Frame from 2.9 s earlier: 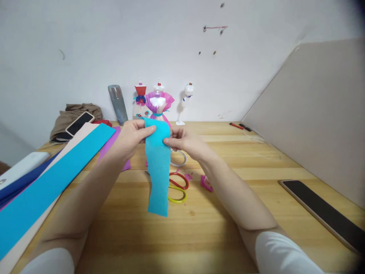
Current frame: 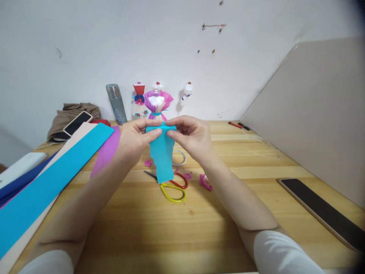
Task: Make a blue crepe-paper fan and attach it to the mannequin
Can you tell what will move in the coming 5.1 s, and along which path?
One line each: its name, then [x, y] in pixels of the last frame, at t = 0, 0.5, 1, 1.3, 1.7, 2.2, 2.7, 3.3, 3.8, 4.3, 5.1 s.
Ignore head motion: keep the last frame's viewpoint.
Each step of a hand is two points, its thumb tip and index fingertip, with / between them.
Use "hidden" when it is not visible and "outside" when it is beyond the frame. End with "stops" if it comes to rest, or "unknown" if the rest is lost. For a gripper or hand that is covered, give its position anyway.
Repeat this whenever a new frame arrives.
short blue crepe-paper strip: [163, 152] [167, 147] [171, 156] [167, 157] [161, 163] [163, 160] [165, 153] [165, 155] [169, 138] [163, 127] [146, 109]
left hand: [167, 130]/[161, 124] [168, 129]/[163, 125] [169, 133]/[168, 129] [170, 134]/[168, 129] [166, 134]/[166, 138] [168, 131]/[164, 139] [173, 134]/[169, 137] [166, 125]/[164, 136] [177, 142]/[173, 143] [173, 131]/[172, 132] unknown
right hand: [165, 133]/[164, 126] [168, 127]/[166, 127] [173, 128]/[173, 129] [171, 129]/[171, 131] [167, 133]/[168, 134] [166, 133]/[171, 134] [168, 130]/[173, 132] [164, 130]/[172, 132] [179, 113]/[185, 120] [165, 128]/[171, 131] [162, 140]/[162, 139]

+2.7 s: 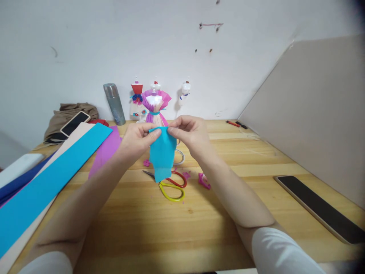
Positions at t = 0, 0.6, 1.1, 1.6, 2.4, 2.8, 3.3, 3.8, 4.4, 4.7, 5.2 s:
short blue crepe-paper strip: [163, 152] [163, 154] [167, 138] [161, 127] [144, 109] [142, 105] [144, 107] [144, 108] [158, 122] [157, 122] [155, 124]
left hand: [171, 133]/[167, 136] [163, 124]/[162, 135] [175, 142]/[171, 143] [170, 130]/[170, 132] unknown
right hand: [166, 129]/[171, 131] [162, 129]/[170, 132] [177, 112]/[183, 119] [163, 128]/[169, 131] [159, 139]/[160, 138] [162, 127]/[167, 133] [160, 128]/[163, 129] [160, 128]/[165, 130] [158, 128]/[161, 123] [163, 124]/[168, 131] [162, 127]/[169, 129]

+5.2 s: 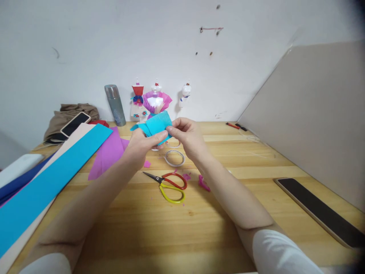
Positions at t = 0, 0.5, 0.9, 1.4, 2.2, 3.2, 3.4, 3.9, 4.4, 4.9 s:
short blue crepe-paper strip: [156, 126] [155, 129] [152, 127] [154, 129] [164, 127] [163, 126] [163, 128] [168, 127] stops
left hand: [169, 131]/[167, 129] [170, 134]/[164, 127] [163, 129]/[159, 124] [166, 134]/[163, 127] [167, 139]/[164, 123] [165, 135]/[155, 133] [166, 133]/[156, 125] [176, 145]/[171, 141] [175, 146]/[169, 147] [173, 149]/[168, 146]
right hand: [163, 128]/[170, 131] [162, 129]/[170, 132] [166, 126]/[170, 132] [164, 127]/[167, 134] [168, 124]/[176, 132] [163, 131]/[166, 131] [160, 134]/[161, 129] [166, 127]/[169, 123] [168, 128]/[170, 125] [166, 128]/[167, 124]

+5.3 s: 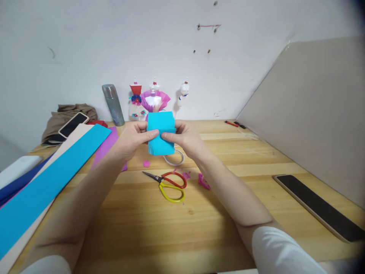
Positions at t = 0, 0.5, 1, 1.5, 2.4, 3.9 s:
short blue crepe-paper strip: [161, 132] [158, 128] [159, 131] [160, 141] [159, 147] [164, 123]
left hand: [162, 132]/[162, 130] [162, 132]/[161, 129] [156, 128]/[158, 123] [157, 129]/[157, 129] [157, 132]/[157, 134] [164, 136]/[161, 135]
right hand: [160, 136]/[159, 129] [164, 129]/[168, 132] [167, 129]/[167, 125] [169, 131]/[169, 128] [162, 135]/[163, 132] [169, 121]/[175, 125]

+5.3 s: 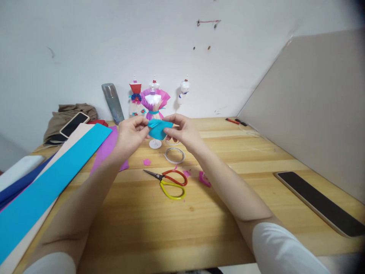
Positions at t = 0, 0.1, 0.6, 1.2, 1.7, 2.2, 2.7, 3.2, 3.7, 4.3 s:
short blue crepe-paper strip: [159, 129] [159, 134] [158, 135] [162, 158] [164, 164] [163, 169] [163, 169] [159, 169] [155, 167] [155, 170]
left hand: [156, 126]/[151, 128] [154, 129]/[154, 128] [155, 135]/[151, 135] [162, 160]/[159, 144] [160, 165]/[159, 155] [159, 165]/[157, 165] [161, 167]/[159, 156] [155, 161]/[154, 152] [149, 154]/[146, 149] [146, 150]/[142, 152]
right hand: [163, 131]/[164, 124] [161, 133]/[162, 128] [161, 133]/[160, 123] [164, 154]/[164, 148] [170, 160]/[167, 157] [170, 164]/[168, 165] [172, 166]/[169, 170] [169, 180]/[162, 185] [166, 180]/[162, 185] [167, 181]/[166, 184]

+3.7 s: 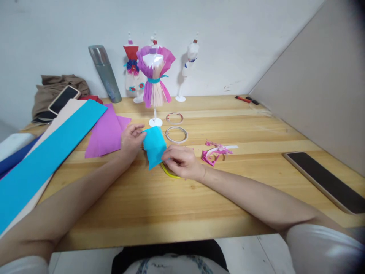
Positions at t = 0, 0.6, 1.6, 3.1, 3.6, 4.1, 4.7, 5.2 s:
short blue crepe-paper strip: [155, 146] [155, 149] [170, 148] [163, 156] [165, 151] [176, 145] [174, 147] [179, 151]
left hand: [147, 132]/[144, 128] [144, 128]/[140, 131] [146, 133]/[147, 133] [153, 120]/[156, 125] unknown
right hand: [167, 159]/[161, 164] [167, 160]/[166, 163] [177, 139]/[175, 144] [165, 148]/[176, 152] [170, 148]/[167, 151] [173, 130]/[175, 134] [173, 135]/[176, 134] [174, 130]/[175, 129]

